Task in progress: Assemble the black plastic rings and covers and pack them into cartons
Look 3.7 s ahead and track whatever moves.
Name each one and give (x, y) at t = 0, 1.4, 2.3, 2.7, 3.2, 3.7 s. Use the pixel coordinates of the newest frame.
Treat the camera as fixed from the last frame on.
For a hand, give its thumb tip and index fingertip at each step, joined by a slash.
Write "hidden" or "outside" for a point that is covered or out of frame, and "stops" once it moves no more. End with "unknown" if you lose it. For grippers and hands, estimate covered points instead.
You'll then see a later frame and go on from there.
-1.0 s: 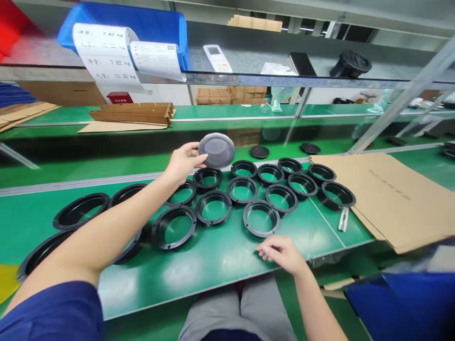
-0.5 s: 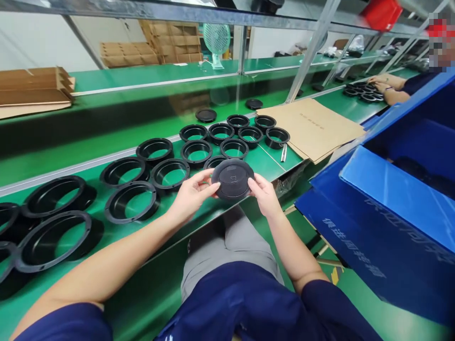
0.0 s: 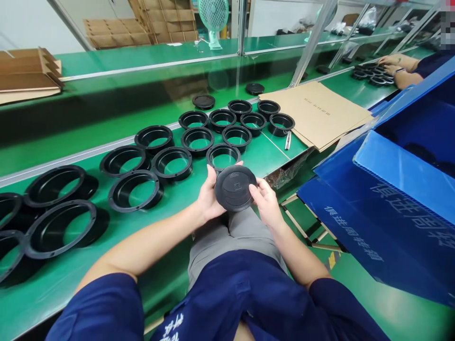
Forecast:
round black louvered vent cover: (235, 189) (233, 192) (232, 193) (233, 194) (232, 194) (222, 155)
left hand: (215, 163)/(242, 165) (218, 165)/(240, 179) (218, 167)/(238, 181) (218, 168)/(239, 182) (220, 170)/(244, 182) (252, 214)/(254, 210)
right hand: (250, 187)/(245, 181) (258, 180)/(240, 179) (257, 190)/(239, 181) (257, 190)/(240, 181) (232, 224)/(229, 188) (217, 177)/(219, 144)

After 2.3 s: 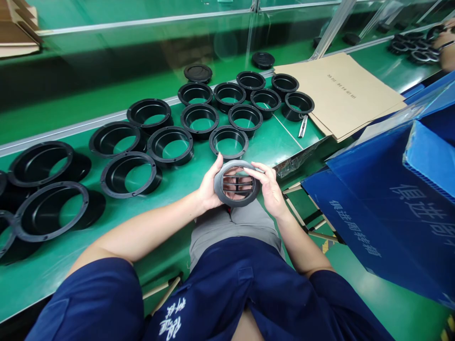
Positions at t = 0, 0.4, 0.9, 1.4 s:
round black louvered vent cover: (237, 184) (237, 185) (236, 184) (227, 139)
left hand: (222, 152)/(243, 170) (222, 154)/(244, 171) (224, 157)/(249, 171) (257, 208)/(259, 202)
right hand: (266, 183)/(245, 170) (265, 183)/(245, 171) (234, 215)/(233, 178) (220, 163)/(224, 126)

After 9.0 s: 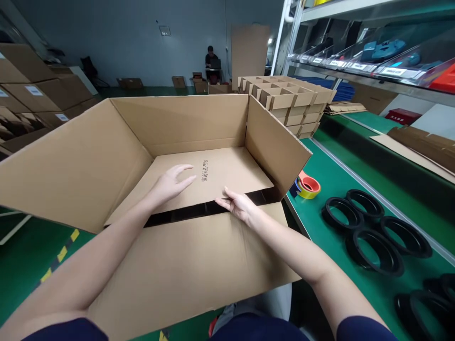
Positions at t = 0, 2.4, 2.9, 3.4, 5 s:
flat printed cardboard sheet: (199, 180) (232, 172) stops
cardboard divider grid: (284, 91) (19, 79) (139, 152) (182, 174) (311, 204)
right hand: (222, 186)/(224, 191) (249, 138)/(238, 143) (257, 172)/(252, 174) (258, 172)/(256, 176) (254, 217)/(252, 201)

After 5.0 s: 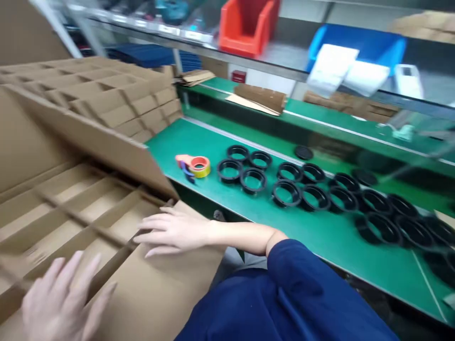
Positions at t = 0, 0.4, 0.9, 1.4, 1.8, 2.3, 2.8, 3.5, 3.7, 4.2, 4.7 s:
round black louvered vent cover: (304, 152) (304, 152) (304, 152) (324, 147) (312, 194) (298, 214) (303, 212) (299, 204) (289, 186) (289, 193) (300, 190)
round black louvered vent cover: (365, 177) (365, 177) (365, 177) (365, 177) (365, 177) (365, 177) (365, 177) (365, 177) (365, 177) (365, 177) (353, 165)
right hand: (149, 255)/(140, 239) (268, 197)/(264, 193) (311, 148)/(311, 150) (333, 150)/(335, 158) (328, 202)/(325, 211) (308, 214)/(294, 207) (320, 210)/(302, 205) (286, 220)/(288, 185) (275, 203)/(282, 175) (273, 198)/(275, 179) (363, 155)/(361, 163)

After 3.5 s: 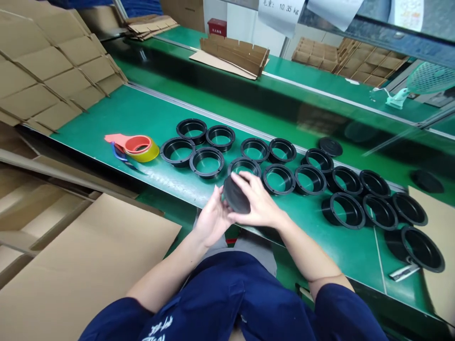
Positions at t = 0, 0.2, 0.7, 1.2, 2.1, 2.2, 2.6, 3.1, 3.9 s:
round black louvered vent cover: (237, 195) (238, 170) (229, 182) (241, 177) stops
round black louvered vent cover: (329, 147) (329, 147) (329, 147) (326, 140) (247, 189) (249, 196) (254, 204) (255, 202) (270, 183)
left hand: (219, 185)/(233, 183) (212, 186)/(218, 183) (206, 190)/(205, 187) (238, 197)/(250, 186) (236, 172)/(255, 172) (238, 178)/(255, 178) (247, 187)/(262, 191) (246, 185)/(263, 187) (249, 200)/(253, 200)
right hand: (228, 212)/(234, 170) (226, 190)/(238, 157) (219, 186)/(226, 162) (337, 127)/(334, 137) (275, 193)/(270, 189) (274, 197)/(264, 186) (278, 197)/(258, 196) (266, 229)/(261, 198) (266, 188)/(275, 162)

